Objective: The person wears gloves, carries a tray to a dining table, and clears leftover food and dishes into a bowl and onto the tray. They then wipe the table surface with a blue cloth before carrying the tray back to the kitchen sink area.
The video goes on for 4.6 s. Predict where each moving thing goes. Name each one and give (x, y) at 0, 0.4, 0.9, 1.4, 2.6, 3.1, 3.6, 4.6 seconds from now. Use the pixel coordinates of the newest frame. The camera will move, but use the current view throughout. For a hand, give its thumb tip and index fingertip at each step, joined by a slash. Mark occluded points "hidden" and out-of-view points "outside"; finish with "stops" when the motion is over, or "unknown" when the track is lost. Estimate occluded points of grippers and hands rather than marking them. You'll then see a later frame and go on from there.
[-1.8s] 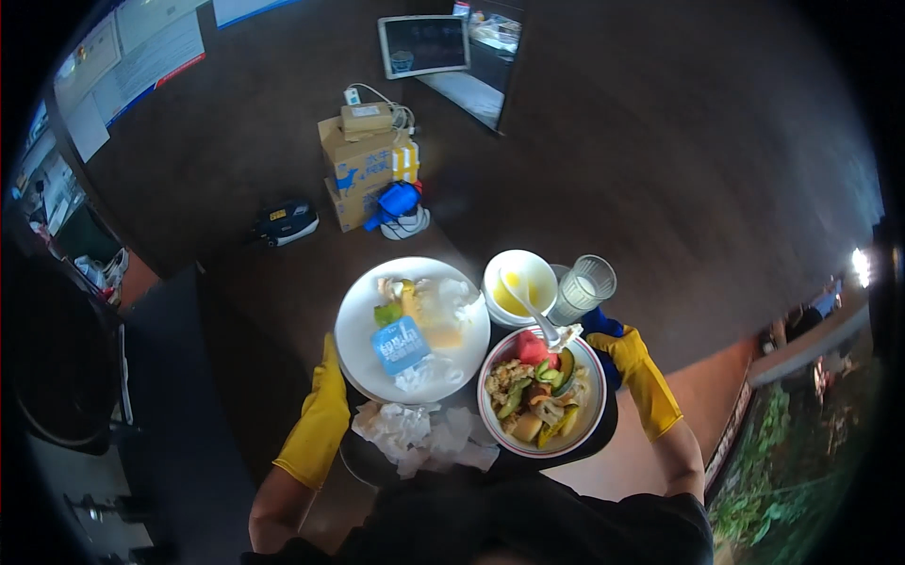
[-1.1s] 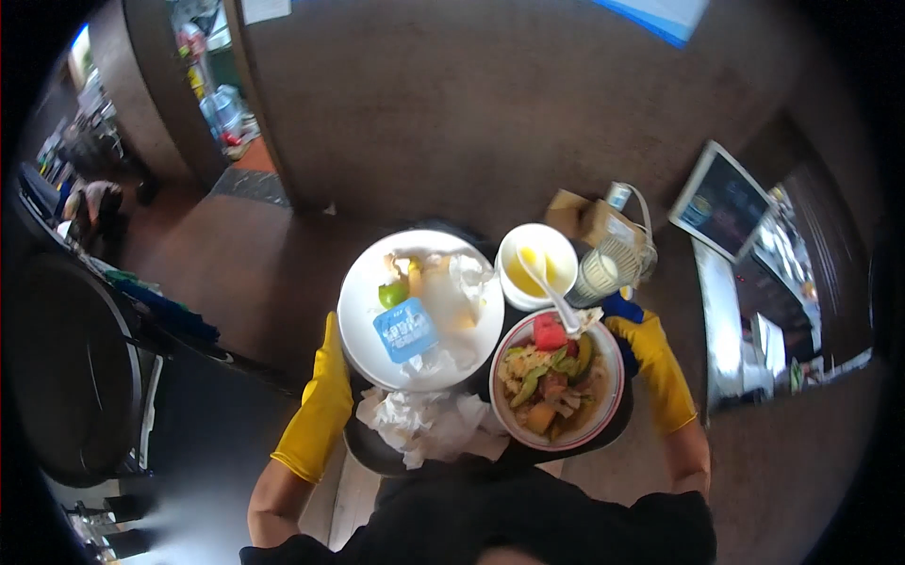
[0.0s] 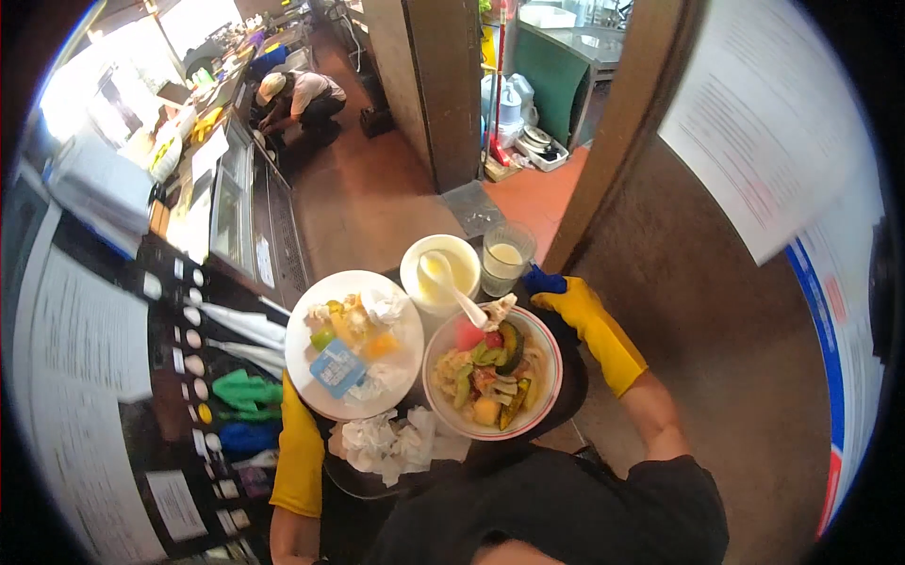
dark brown serving tray: (436, 374) (411, 205) (465, 84) (587, 65) (597, 31) (585, 49) stops
white plate with scraps: (353, 345) (339, 225) (421, 100) (546, 73) (559, 38) (550, 55) (550, 54) (545, 61)
red-rimmed bowl: (492, 371) (452, 215) (492, 96) (608, 77) (602, 36) (596, 55) (596, 50) (604, 36)
stack of small white bowls: (440, 273) (405, 189) (486, 116) (589, 100) (563, 46) (559, 52) (560, 44) (553, 59)
white soup spoon: (452, 287) (415, 193) (489, 116) (593, 100) (572, 45) (568, 49) (568, 42) (564, 57)
ribbed drinking glass: (505, 257) (458, 146) (526, 87) (626, 83) (590, 26) stops
blue cloth: (543, 282) (492, 174) (545, 111) (640, 102) (602, 37) (600, 27) (590, 45) (603, 52)
left hand: (286, 364)/(310, 355) (298, 202)/(316, 209) (395, 63)/(404, 76) (534, 39)/(537, 51) (567, 27)/(560, 26) (558, 34)/(551, 38) (558, 43)/(553, 47) (580, 50)/(577, 53)
right hand: (536, 302)/(544, 294) (483, 159)/(486, 160) (529, 81)/(534, 86) (633, 74)/(636, 79) (605, 24)/(607, 28) (603, 17)/(606, 18) (605, 32)/(598, 24) (614, 36)/(611, 39)

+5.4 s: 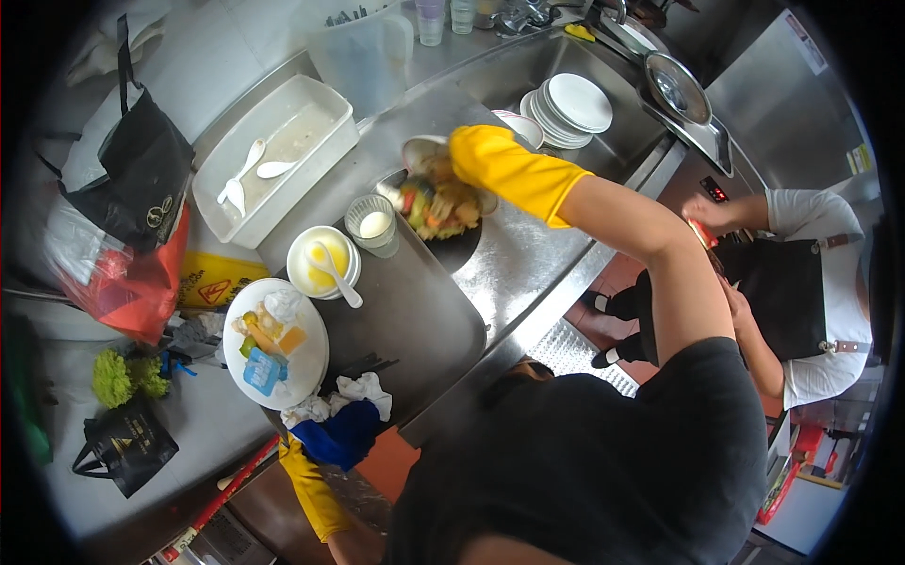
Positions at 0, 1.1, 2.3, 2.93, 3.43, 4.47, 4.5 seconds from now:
dark brown serving tray: (375, 314) (408, 302) (417, 282) (421, 283) (410, 280) (412, 296) (413, 293)
red-rimmed bowl: (445, 181) (523, 128) (514, 123) stops
ribbed drinking glass: (373, 226) (373, 226) (402, 155) (567, 154) outside hidden hidden
left hand: (294, 434)/(293, 426) (344, 425)/(345, 424) (344, 413)/(342, 406) (350, 407)/(348, 402) (345, 400)/(342, 395) (345, 421)/(344, 418) (346, 419)/(344, 416)
right hand: (457, 159)/(469, 150) (535, 150)/(535, 137) (409, 158)/(420, 110) (574, 112)/(554, 125) outside (407, 58)/(394, 40) (398, 99)/(381, 82)

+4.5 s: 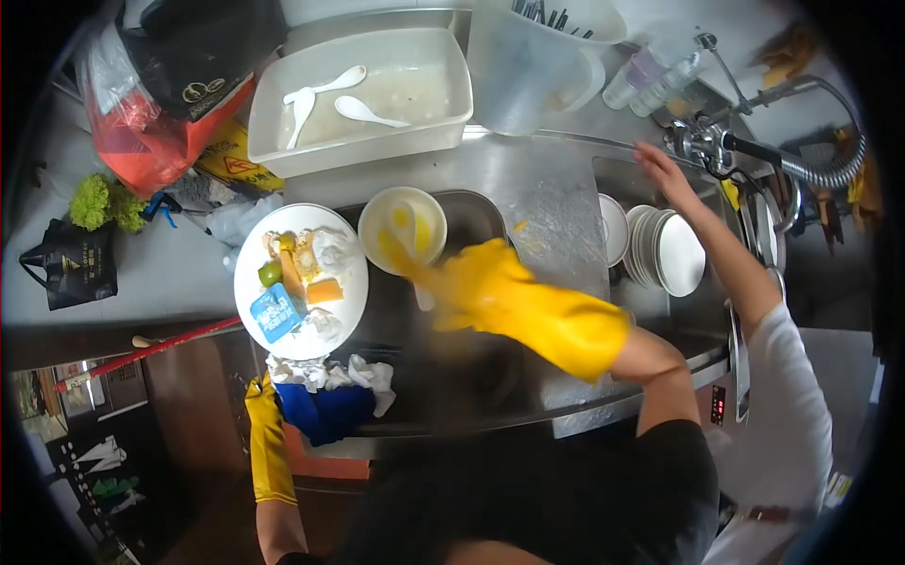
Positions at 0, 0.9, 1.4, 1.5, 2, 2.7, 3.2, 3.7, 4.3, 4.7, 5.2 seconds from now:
dark brown serving tray: (403, 318) (403, 319) (421, 304) (408, 299) (416, 309) (412, 315) (392, 336) (394, 331) (407, 344) (403, 321) (371, 308)
white plate with scraps: (300, 280) (300, 280) (300, 280) (300, 280) (300, 280) (300, 280) (325, 282) (324, 291) (319, 287) (445, 246) (541, 242)
stack of small white bowls: (402, 230) (403, 225) (542, 259) (632, 259) (637, 321) (629, 348) (629, 348) (629, 348) (629, 348) (629, 348) hidden
left hand: (269, 374)/(270, 370) (271, 373)/(272, 358) (269, 370)/(273, 358) (269, 366)/(272, 357) (280, 361)/(281, 354) (290, 389)/(283, 386) (251, 311)/(255, 309) (256, 322)/(259, 304) (234, 320)/(240, 302) (282, 341)/(283, 337) (242, 349)/(249, 341)
right hand: (528, 171)/(525, 130) (407, 246)/(424, 249) (554, 288)/(550, 274) (642, 278)/(633, 278) (644, 322)/(644, 316) (672, 320)/(674, 315) (373, 286)/(377, 269) (369, 304)/(384, 304) (371, 306)/(365, 282) (531, 277)/(524, 250) (589, 243)/(602, 227)

